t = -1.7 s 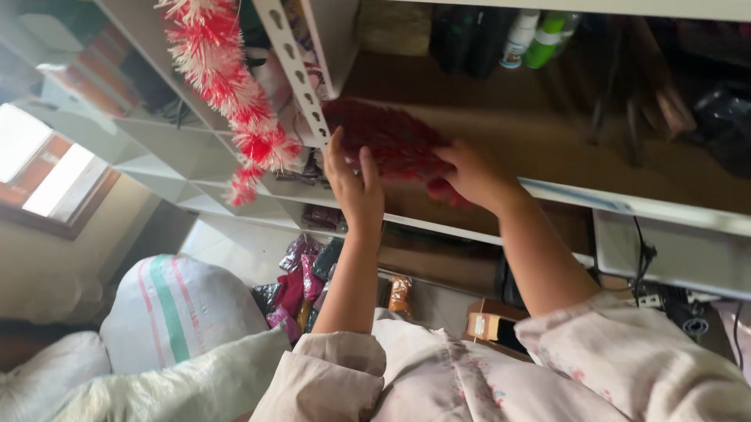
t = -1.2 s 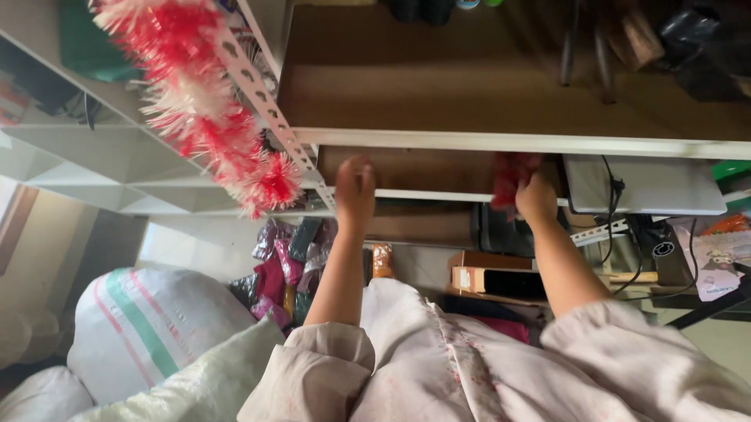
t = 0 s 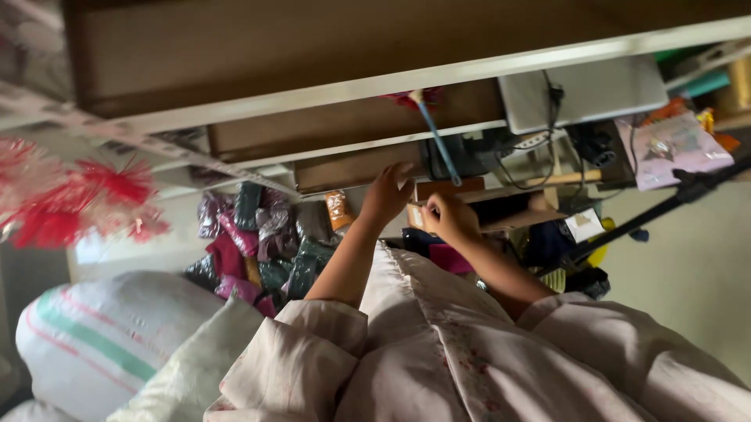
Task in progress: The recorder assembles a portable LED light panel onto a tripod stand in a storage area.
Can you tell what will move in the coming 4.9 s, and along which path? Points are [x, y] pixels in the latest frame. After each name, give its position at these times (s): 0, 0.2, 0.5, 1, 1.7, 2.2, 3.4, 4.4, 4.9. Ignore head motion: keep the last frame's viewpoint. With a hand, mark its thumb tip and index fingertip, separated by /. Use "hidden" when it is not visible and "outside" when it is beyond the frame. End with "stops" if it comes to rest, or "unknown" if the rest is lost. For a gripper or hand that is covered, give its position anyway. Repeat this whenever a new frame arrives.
red feather duster with blue handle: [420, 105] [420, 105] [420, 105] [420, 105] [420, 105] [420, 105] [492, 179] outside [621, 338]
black tripod light stand: [657, 211] [657, 211] [657, 211] [612, 243] [653, 259] [657, 234] [729, 323] outside [741, 296]
long narrow open cardboard box: [487, 212] [494, 210] [490, 210] [506, 215] [533, 219] stops
left hand: [411, 181]/[409, 163] [428, 199]/[426, 185] [444, 224]/[444, 210] [492, 260]/[498, 248] [659, 265]/[653, 266] [675, 248]/[665, 245] [699, 334]/[729, 304] [732, 293]/outside [725, 306]/[721, 296]
right hand: [424, 208]/[430, 205] [432, 228]/[441, 219] [471, 217]/[479, 217] [605, 231]/[611, 228] [569, 289]/[566, 288] [532, 277]/[533, 283] [488, 268]/[492, 272] outside [535, 347]/[563, 342]

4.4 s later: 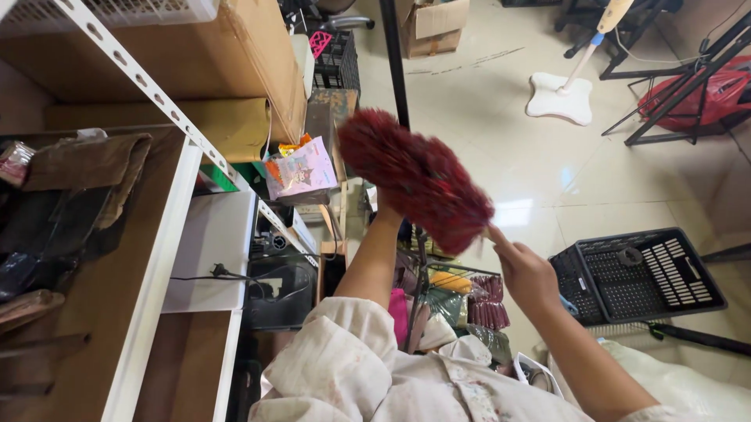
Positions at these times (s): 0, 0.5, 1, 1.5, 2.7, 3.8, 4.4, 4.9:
red feather duster with blue handle: [432, 193] [425, 237] [439, 234] [486, 224] [528, 246] [551, 268] [554, 293] [529, 289]
black tripod light stand: [401, 117] [391, 165] [397, 176] [400, 185] [434, 160] [454, 177] [530, 134] [484, 146]
left hand: [393, 164]/[399, 147] [403, 167]/[398, 166] [407, 183]/[400, 176] [407, 187]/[401, 182] [430, 135]/[433, 138] [458, 143]/[455, 168] [534, 102]/[533, 96] [491, 112]/[486, 113]
right hand: [496, 251]/[489, 225] [455, 278]/[448, 256] [463, 282]/[462, 267] [479, 285]/[473, 274] [518, 301]/[518, 279] [556, 313]/[557, 297] [562, 353]/[567, 336] [534, 318]/[537, 309]

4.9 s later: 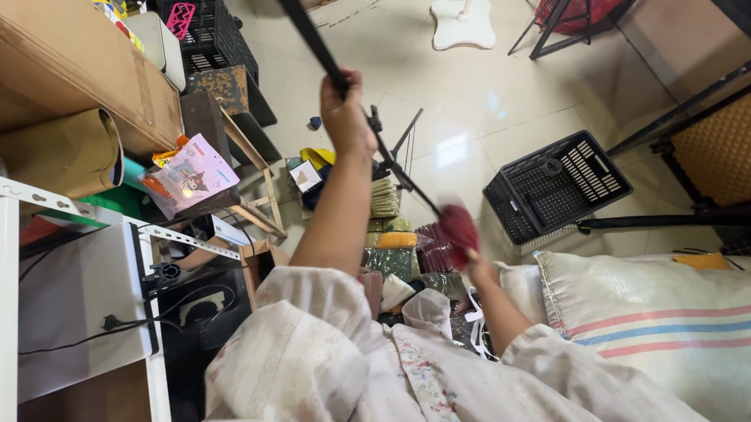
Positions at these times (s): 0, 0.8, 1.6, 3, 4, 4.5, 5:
red feather duster with blue handle: [460, 234] [385, 176] [340, 171] hidden hidden hidden hidden
black tripod light stand: [358, 111] [314, 117] [254, 124] [173, 222] [321, 121] [302, 124] [296, 143]
left hand: [356, 71]/[351, 73] [323, 103]/[316, 103] [298, 146]/[287, 130] [141, 261]/[171, 215] [305, 110]/[284, 121] [295, 120]/[287, 142] [231, 133]/[205, 85]
right hand: [473, 257]/[474, 247] [434, 232]/[431, 212] [421, 225]/[415, 207] outside [318, 124]/[314, 90] [300, 134]/[291, 98] [300, 152]/[284, 117]

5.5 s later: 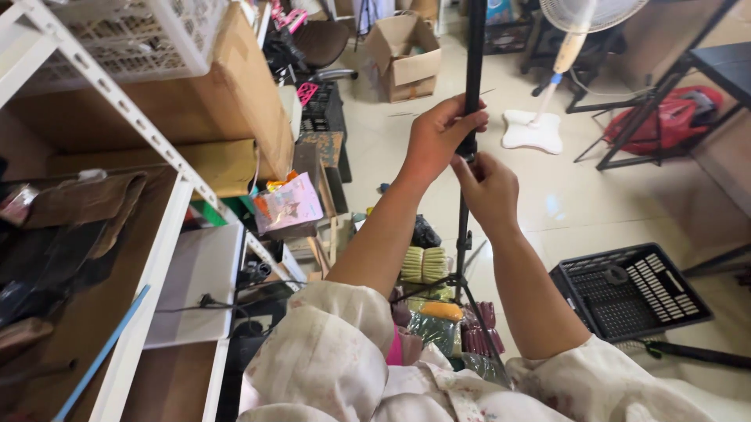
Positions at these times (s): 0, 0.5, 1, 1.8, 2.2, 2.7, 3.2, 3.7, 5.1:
black tripod light stand: [468, 152] [502, 138] [483, 141] [466, 154] [456, 164] [444, 160] [447, 162] [452, 161] [452, 204]
left hand: [482, 115]/[482, 105] [537, 93]/[529, 80] [509, 113]/[499, 102] [488, 117]/[476, 111] [476, 122]/[464, 117] [456, 60]/[460, 49] [460, 109]/[444, 92] [461, 118]/[458, 109] [459, 134]/[448, 100]
right hand: [454, 162]/[470, 177] [501, 149]/[504, 141] [479, 158]/[488, 166] [465, 161]/[466, 171] [449, 181]/[455, 174] [441, 178]/[448, 172] [443, 181]/[449, 171] [446, 180]/[453, 174] [455, 163]/[464, 151]

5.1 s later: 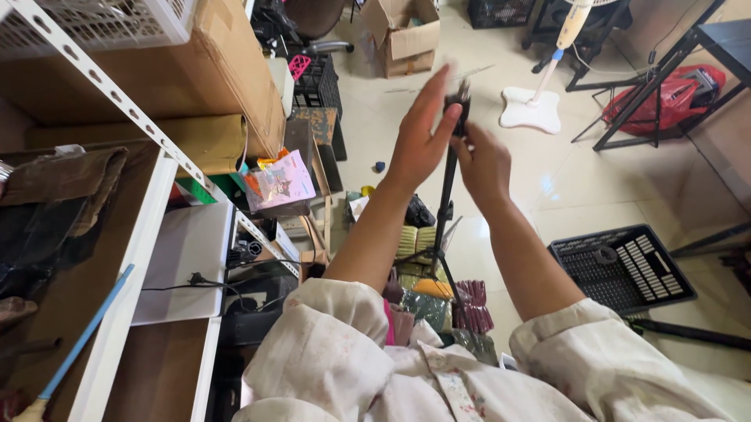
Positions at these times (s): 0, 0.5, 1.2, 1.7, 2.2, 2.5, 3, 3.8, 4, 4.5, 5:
black tripod light stand: [448, 182] [434, 187] [433, 187] [417, 174] [421, 174] [435, 180] [423, 177] [431, 191] [433, 201] [432, 201] [427, 191]
left hand: [458, 106]/[448, 69] [460, 154]/[456, 156] [458, 146]/[452, 158] [422, 124]/[423, 145] [430, 126]/[433, 141] [453, 135]/[450, 153] [432, 116]/[431, 137] [442, 150]/[430, 128] [429, 145]/[402, 107] [419, 154]/[404, 119] [440, 193]/[439, 183]
right hand: [453, 138]/[463, 126] [478, 132]/[477, 140] [453, 195]/[447, 202] [468, 185]/[451, 204] [471, 179]/[446, 175] [475, 171]/[451, 196] [438, 263]/[432, 231] [426, 204]/[431, 190] [427, 203]/[431, 194] [426, 192]/[431, 185] [455, 174]/[449, 161]

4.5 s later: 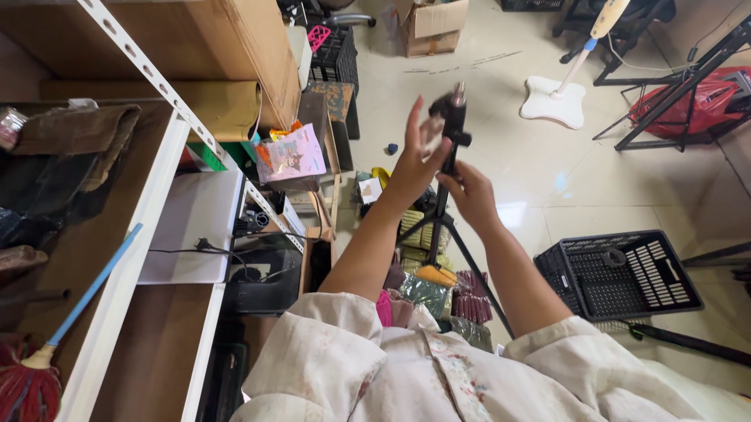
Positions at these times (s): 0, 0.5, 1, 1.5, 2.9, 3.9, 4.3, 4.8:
black tripod light stand: [445, 188] [440, 177] [457, 163] [452, 163] [465, 175] [447, 165] [448, 167] [447, 174]
left hand: [438, 136]/[425, 99] [454, 180]/[453, 169] [471, 134]/[459, 164] [466, 145]/[453, 165] [485, 176]/[469, 187] [470, 145]/[450, 167] [471, 150]/[460, 170] [471, 162]/[457, 180]
right hand: [439, 178]/[445, 171] [472, 162]/[467, 147] [516, 157]/[516, 153] [481, 179]/[477, 176] [472, 185]/[479, 211] [474, 200]/[472, 185] [485, 190]/[477, 184] [471, 212]/[463, 199]

